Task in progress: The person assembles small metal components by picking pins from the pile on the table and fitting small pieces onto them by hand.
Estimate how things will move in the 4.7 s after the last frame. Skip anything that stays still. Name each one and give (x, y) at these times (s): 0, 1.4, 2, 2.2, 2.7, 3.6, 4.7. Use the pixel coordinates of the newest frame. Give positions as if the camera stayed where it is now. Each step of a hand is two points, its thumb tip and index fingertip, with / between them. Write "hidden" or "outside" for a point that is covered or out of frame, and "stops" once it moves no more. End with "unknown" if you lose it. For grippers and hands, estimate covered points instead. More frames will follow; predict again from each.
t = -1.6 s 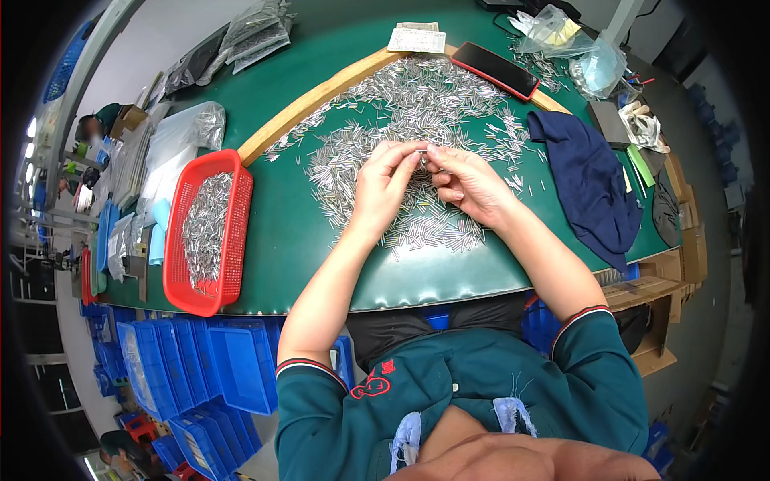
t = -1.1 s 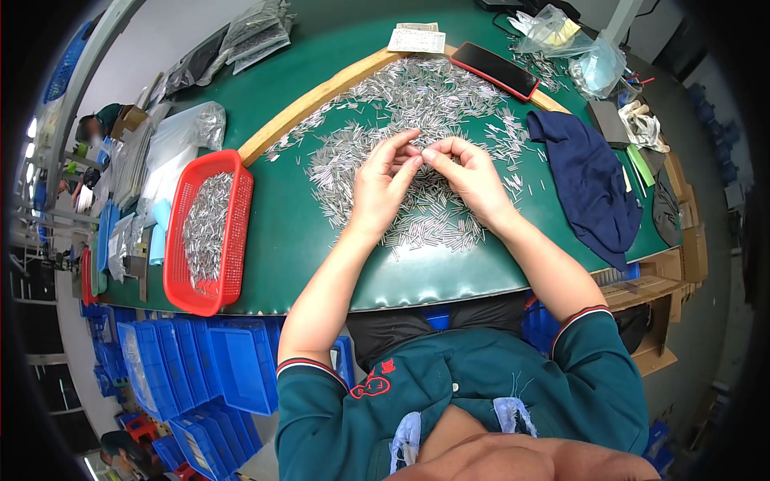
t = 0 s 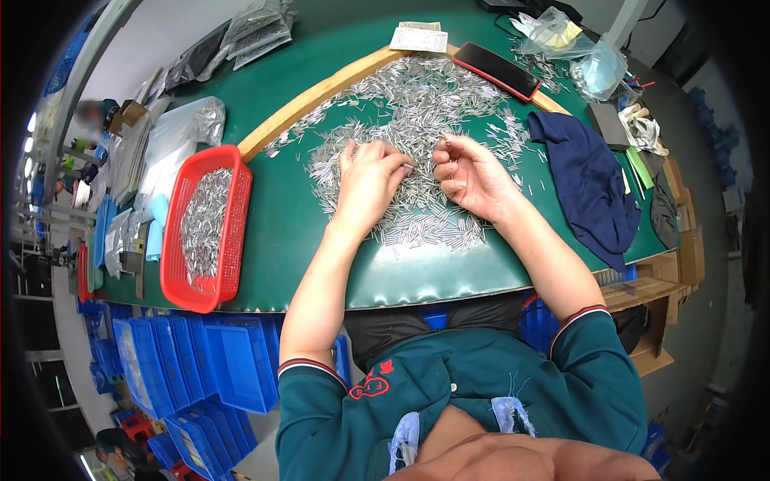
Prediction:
left hand: (405, 172)/(405, 165) (419, 164)/(426, 141) (418, 160)/(422, 138) (417, 157)/(424, 140) (417, 161)/(423, 150) (396, 141)/(405, 135) (421, 162)/(425, 143)
right hand: (449, 133)/(441, 144) (431, 154)/(424, 156) (434, 154)/(422, 153) (434, 153)/(422, 155) (431, 162)/(430, 153) (529, 54)/(519, 57) (430, 151)/(424, 155)

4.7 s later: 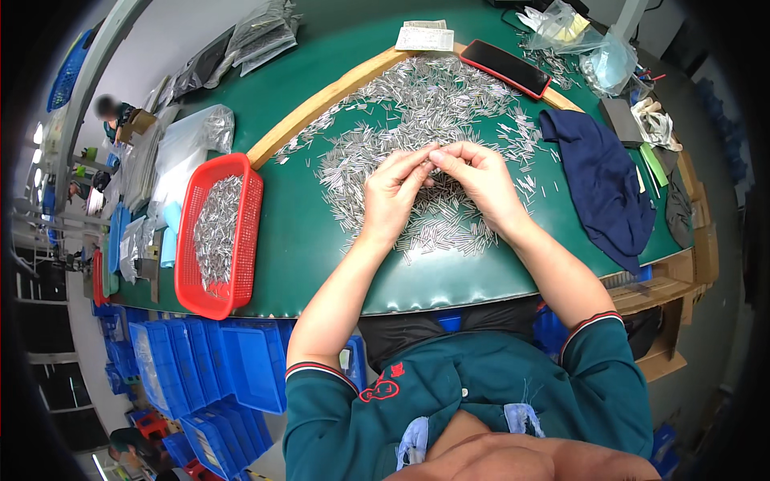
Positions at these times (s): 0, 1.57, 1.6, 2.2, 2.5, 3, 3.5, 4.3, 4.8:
small bunch of metal pins: (430, 159) (438, 160) (438, 160) (437, 161) (447, 166) (427, 156) hidden hidden hidden
left hand: (430, 166)/(434, 146) (431, 170)/(438, 145) (431, 169)/(439, 146) (428, 170)/(435, 149) (425, 169)/(436, 151) (423, 165)/(426, 141) (419, 197)/(402, 158) (423, 165)/(425, 152) (423, 158)/(430, 147)

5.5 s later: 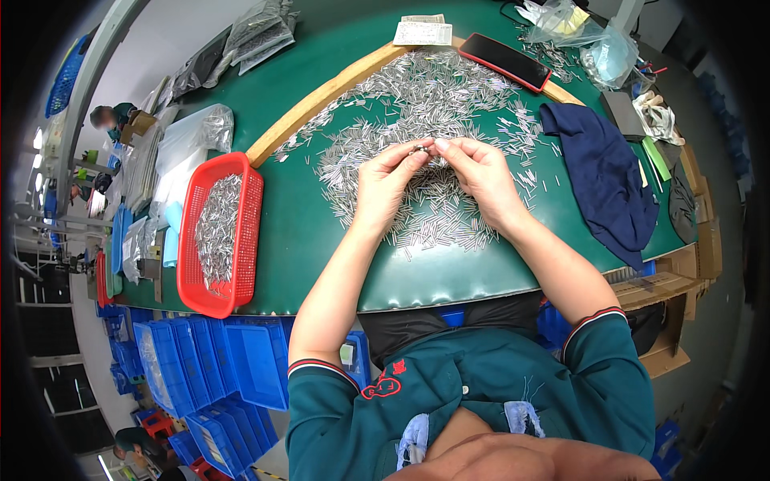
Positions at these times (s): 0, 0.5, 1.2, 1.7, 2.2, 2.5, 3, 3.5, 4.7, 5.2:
small bunch of metal pins: (423, 149) (433, 154) (438, 152) (439, 155) (432, 146) (431, 145) (432, 156) hidden hidden hidden
left hand: (422, 155)/(428, 141) (430, 166)/(432, 147) (429, 164)/(434, 146) (429, 165)/(434, 149) (425, 160)/(430, 135) (421, 155)/(424, 137) (429, 162)/(432, 145) (427, 155)/(437, 138) (431, 174)/(398, 118) (422, 170)/(423, 157)
right hand: (442, 144)/(431, 150) (441, 144)/(439, 163) (444, 147)/(438, 161) (444, 142)/(439, 158) (447, 141)/(439, 154) (445, 142)/(439, 154) (436, 158)/(435, 164) (434, 154)/(441, 164) (454, 130)/(451, 146) (456, 131)/(453, 142)

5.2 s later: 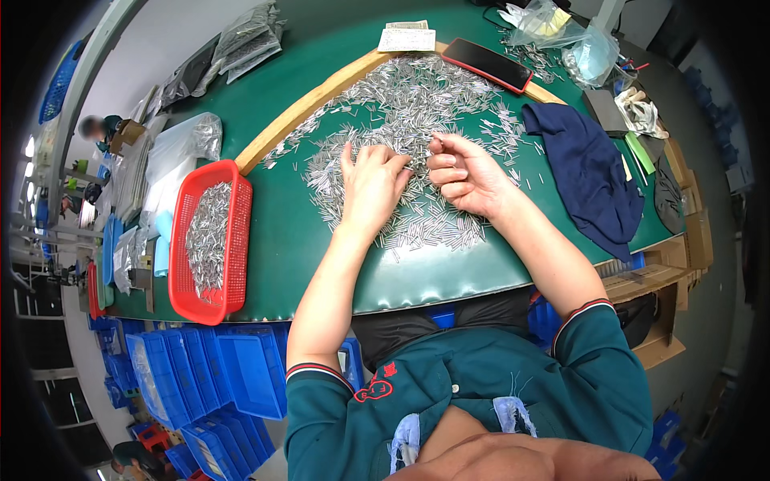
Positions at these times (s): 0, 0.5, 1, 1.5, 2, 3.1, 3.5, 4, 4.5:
left hand: (408, 173)/(408, 161) (407, 161)/(407, 151) (411, 167)/(413, 152) (411, 166)/(412, 153) (411, 159)/(414, 139) (425, 145)/(423, 137) (444, 142)/(441, 134) (437, 146)/(440, 141) (417, 164)/(427, 137)
right hand: (440, 134)/(437, 145) (425, 147)/(419, 160) (423, 156)/(421, 157) (419, 160)/(422, 162) (427, 145)/(413, 150) (462, 122)/(451, 130) (446, 123)/(448, 134) (448, 131)/(440, 130) (431, 151)/(421, 155)

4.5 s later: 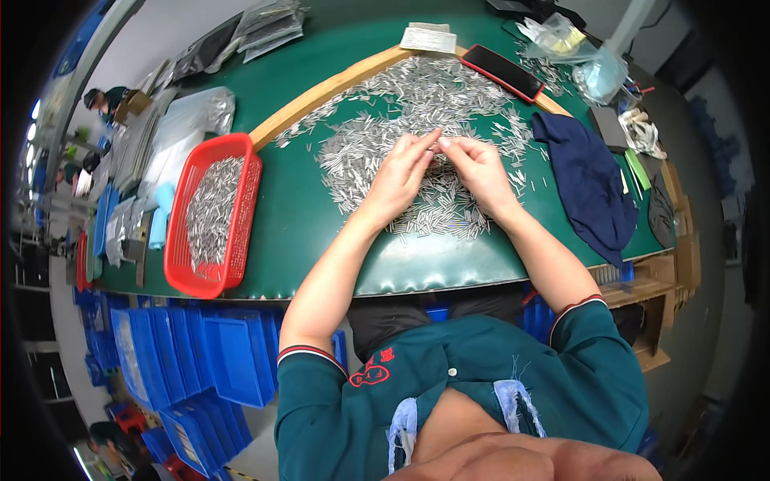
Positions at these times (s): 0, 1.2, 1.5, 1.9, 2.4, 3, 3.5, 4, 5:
left hand: (430, 156)/(441, 131) (413, 160)/(416, 152) (418, 148)/(421, 138) (422, 150)/(428, 139) (421, 155)/(428, 142) (422, 145)/(429, 134) (426, 155)/(434, 135) (429, 154)/(436, 138) (423, 151)/(431, 132)
right hand: (444, 144)/(433, 148) (455, 129)/(454, 140) (450, 133)/(442, 145) (442, 138)/(436, 149) (438, 141)/(435, 155) (446, 135)/(429, 143) (437, 147)/(430, 147) (444, 139)/(436, 157) (435, 148)/(426, 150)

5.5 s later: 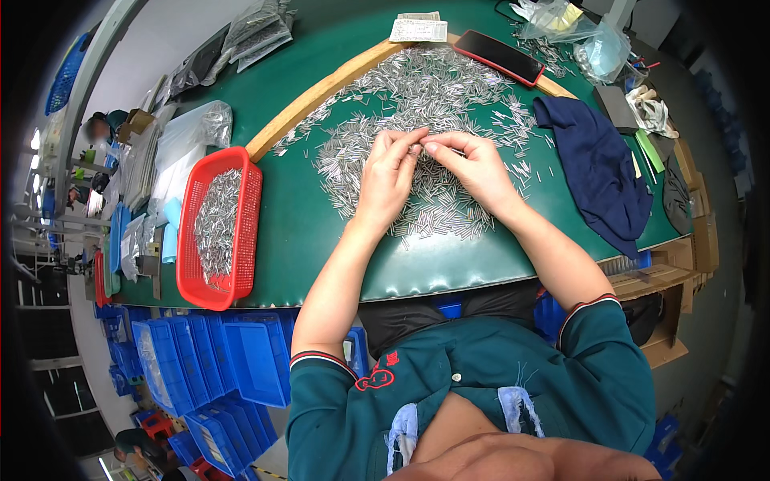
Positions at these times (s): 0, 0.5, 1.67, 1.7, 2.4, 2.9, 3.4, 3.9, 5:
left hand: (417, 149)/(426, 131) (424, 151)/(432, 122) (418, 173)/(410, 145) (420, 173)/(415, 148) (415, 149)/(416, 138) (422, 153)/(425, 140) (417, 145)/(423, 130) (416, 144)/(421, 128) (424, 154)/(430, 138)
right hand: (432, 147)/(425, 142) (432, 151)/(420, 144) (445, 132)/(437, 137) (445, 132)/(437, 137) (435, 141)/(429, 151) (431, 145)/(427, 150) (437, 140)/(425, 143) (435, 143)/(423, 144) (441, 138)/(435, 152)

